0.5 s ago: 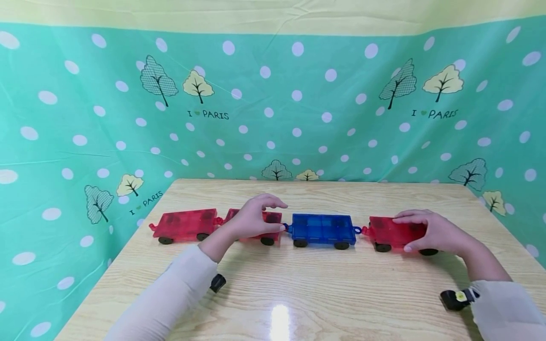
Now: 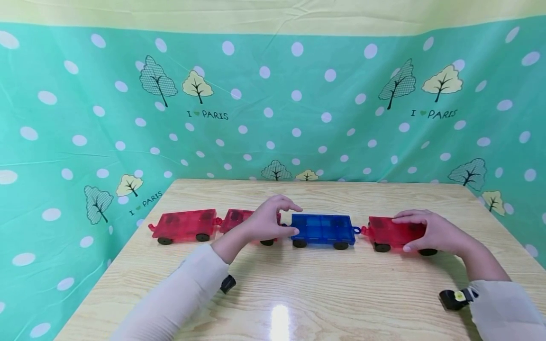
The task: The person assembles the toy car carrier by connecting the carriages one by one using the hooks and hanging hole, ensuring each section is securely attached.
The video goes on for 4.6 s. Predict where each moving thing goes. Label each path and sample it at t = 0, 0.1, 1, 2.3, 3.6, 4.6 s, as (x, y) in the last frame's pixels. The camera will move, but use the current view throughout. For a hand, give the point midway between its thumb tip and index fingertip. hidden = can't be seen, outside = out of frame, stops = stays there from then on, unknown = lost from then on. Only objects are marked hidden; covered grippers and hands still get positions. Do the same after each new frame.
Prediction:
left hand: (298, 223) (300, 223) (324, 228) (337, 231) stops

